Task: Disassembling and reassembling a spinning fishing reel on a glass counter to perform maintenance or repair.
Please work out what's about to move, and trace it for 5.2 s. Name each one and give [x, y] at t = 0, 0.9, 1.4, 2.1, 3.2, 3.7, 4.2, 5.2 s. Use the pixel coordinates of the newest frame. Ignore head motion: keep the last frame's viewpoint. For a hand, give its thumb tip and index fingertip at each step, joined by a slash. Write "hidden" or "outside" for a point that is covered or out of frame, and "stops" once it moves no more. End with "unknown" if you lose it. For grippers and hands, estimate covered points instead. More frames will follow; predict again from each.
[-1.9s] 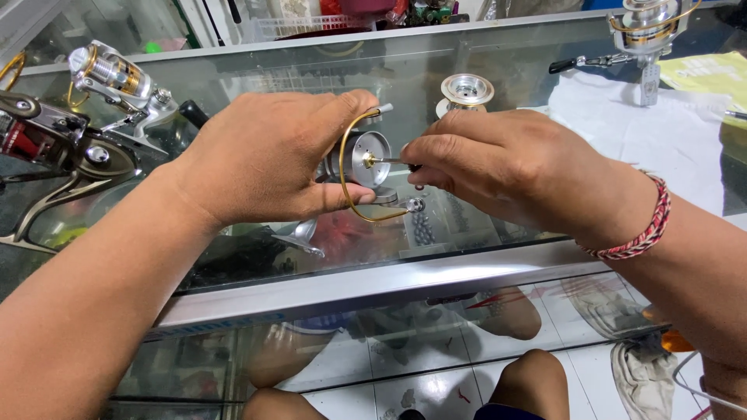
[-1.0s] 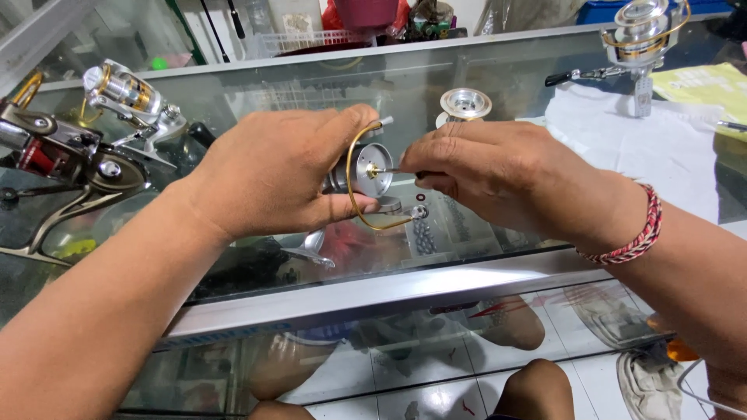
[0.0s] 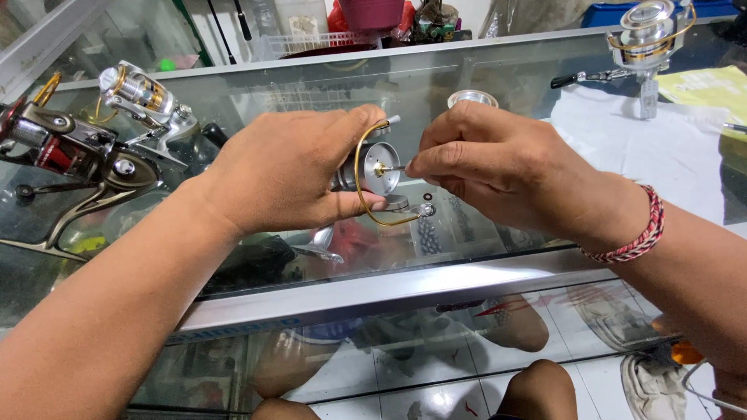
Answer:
small red washer: [427, 196] [427, 196] [427, 196] hidden [422, 166] [411, 168] [405, 169] [396, 169]
right hand: [431, 175]/[409, 173] [412, 182]/[400, 173] [439, 153]/[431, 146] [427, 196]/[428, 198] [422, 164]/[420, 167] [424, 160]/[419, 171] [418, 177]/[414, 168] [453, 126]/[435, 123]

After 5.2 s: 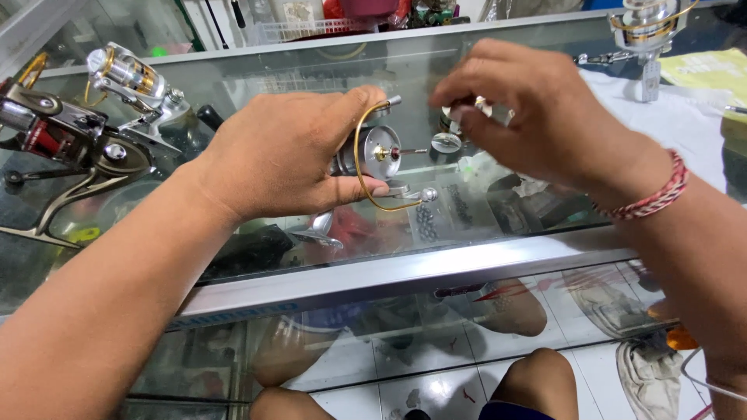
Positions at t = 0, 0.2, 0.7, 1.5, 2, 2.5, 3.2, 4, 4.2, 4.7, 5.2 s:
silver spinning reel body with gold bail: [356, 155] [358, 154] [359, 150] [357, 142] [360, 150] [357, 137] [364, 130] [412, 123] [412, 124] [373, 95] [361, 131]
silver and gold spool: [465, 114] [465, 114] [467, 107] [445, 83] [435, 83] [421, 88] [440, 73] [469, 81] [467, 84] [481, 52] [427, 99]
small red washer: [394, 153] [395, 151] [394, 146] [393, 137] [397, 140] [389, 124] hidden hidden hidden hidden hidden
left hand: [380, 190]/[378, 102] [379, 188]/[372, 105] [381, 184]/[369, 99] [379, 178]/[351, 95] [383, 179]/[343, 102] [380, 168]/[334, 85] [402, 150]/[335, 125] [443, 153]/[359, 154] [442, 154]/[357, 150] [408, 135]/[372, 65] [389, 178]/[384, 92]
right hand: [453, 107]/[435, 103] [468, 117]/[441, 114] [448, 108]/[448, 74] [468, 61]/[446, 47] [469, 54]/[443, 35] [450, 61]/[422, 49] [466, 33]/[431, 36] [478, 34]/[441, 48] [472, 42]/[440, 54] [481, 99]/[458, 17] [435, 149]/[433, 80]

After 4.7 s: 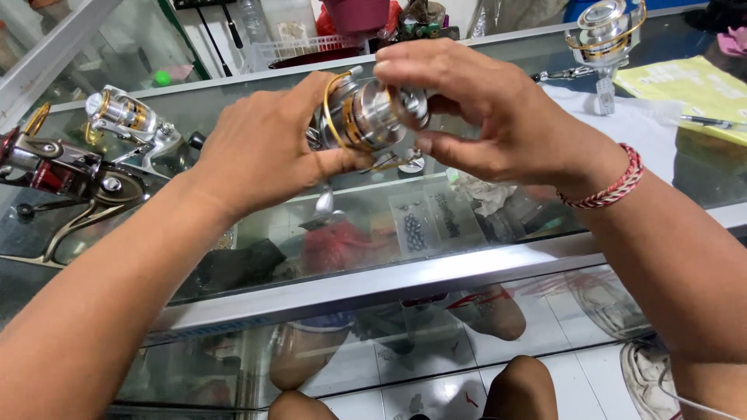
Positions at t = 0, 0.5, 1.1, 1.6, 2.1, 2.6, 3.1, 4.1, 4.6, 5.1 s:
silver spinning reel body with gold bail: [334, 128] [326, 160] [329, 167] [323, 164] [324, 161] [323, 174] [323, 169] [326, 174] stops
silver and gold spool: [383, 113] [364, 150] [362, 160] [371, 155] [362, 155] [368, 166] [367, 163] [370, 169] stops
silver drag knob: [411, 163] [411, 163] [411, 163] [411, 163] [411, 163] [411, 163] [429, 163] [387, 160] [387, 164] [384, 168]
left hand: [367, 162]/[333, 101] [353, 201]/[345, 124] [366, 205]/[344, 135] [353, 193]/[347, 128] [338, 175]/[349, 127] [350, 204]/[346, 130] [348, 201]/[343, 136] [354, 204]/[346, 141] stops
right hand: [415, 135]/[383, 73] [381, 179]/[376, 119] [375, 192]/[393, 145] [416, 179]/[407, 176] [422, 149]/[405, 128] [398, 143]/[445, 152] [434, 176]/[421, 169] [401, 182]/[393, 160] [403, 185]/[401, 166] [419, 179]/[401, 177]

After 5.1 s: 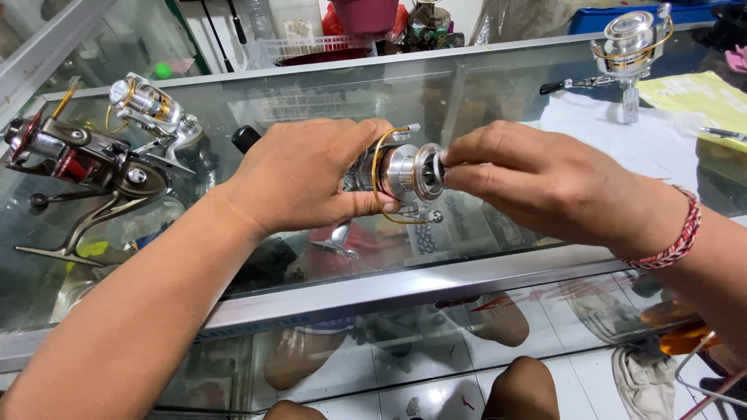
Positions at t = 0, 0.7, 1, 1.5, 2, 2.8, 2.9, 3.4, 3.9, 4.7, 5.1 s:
right hand: [473, 180]/[452, 178] [453, 175]/[451, 173] [432, 176]/[471, 197] [452, 143]/[477, 165] [464, 148]/[477, 171] [433, 160]/[467, 172] [428, 163]/[462, 192] [432, 169]/[470, 192] [432, 170]/[472, 189] [459, 163]/[453, 155] [433, 160]/[463, 177]

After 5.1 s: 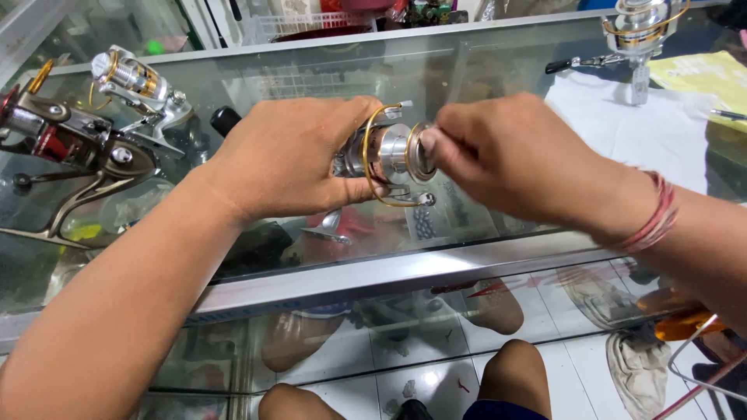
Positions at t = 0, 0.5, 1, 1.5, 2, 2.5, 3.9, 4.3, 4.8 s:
silver spinning reel body with gold bail: [357, 153] [356, 155] [356, 154] [355, 155] [399, 84] [553, 141] [549, 211] [475, 322] [483, 307]
silver and gold spool: [400, 152] [401, 152] [401, 152] [399, 152] [427, 32] [603, 58] [579, 147] [467, 279] [453, 237]
silver drag knob: [425, 152] [426, 153] [428, 153] [426, 150] [440, 8] [629, 15] [588, 123] [450, 277] [428, 211]
left hand: [380, 189]/[368, 130] [381, 189]/[370, 125] [381, 190]/[369, 128] [382, 191]/[369, 128] [447, 104]/[391, 47] [461, 272]/[412, 160] [458, 353]/[450, 321] [549, 382]/[486, 225] [528, 326]/[484, 319]
right hand: [429, 142]/[459, 160] [423, 157]/[459, 150] [441, 150]/[446, 146] [445, 159]/[426, 152] [483, 252]/[452, 165] [633, 245]/[656, 286] [635, 374]/[710, 393] outside [536, 318]/[538, 285]

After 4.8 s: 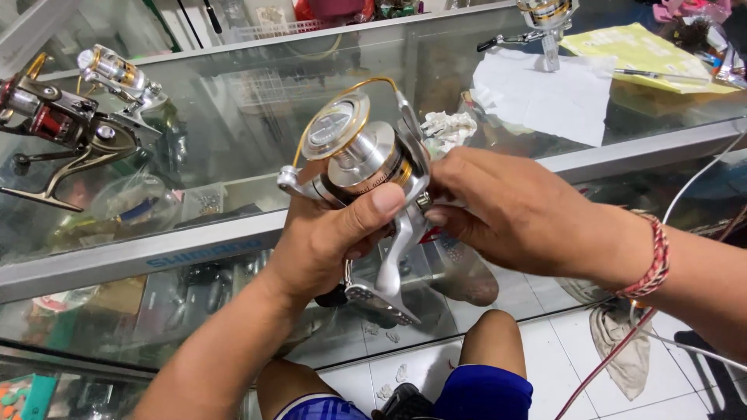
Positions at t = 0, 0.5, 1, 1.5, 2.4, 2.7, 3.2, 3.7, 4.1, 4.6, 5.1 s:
silver spinning reel body with gold bail: [383, 201] [392, 211] [382, 182] [397, 160] [455, 125] [466, 101] [459, 129] [447, 116] [455, 125] [459, 104] [449, 116]
silver and gold spool: [354, 146] [367, 158] [367, 139] [401, 110] [471, 59] [499, 28] [490, 68] [480, 35] [481, 57] [492, 32] [475, 48]
silver drag knob: [331, 125] [349, 136] [357, 129] [400, 99] [476, 39] outside [500, 50] [497, 4] [487, 38] stops
left hand: [396, 191]/[376, 200] [419, 201]/[416, 183] [430, 190]/[406, 143] [415, 213]/[359, 108] [354, 161]/[347, 147] [393, 250]/[363, 239] [388, 266]/[357, 259] [396, 276]/[358, 272] [358, 232]/[330, 231] [391, 254]/[355, 255] [403, 272]/[360, 269]
right hand: [433, 215]/[436, 192] [441, 227]/[426, 214] [449, 198]/[490, 223] [471, 212]/[544, 229] [501, 203]/[568, 229] [535, 172]/[584, 216] [529, 209]/[584, 240] [524, 191]/[571, 239] [553, 178]/[596, 224] [569, 166]/[614, 216] [514, 183]/[548, 238]

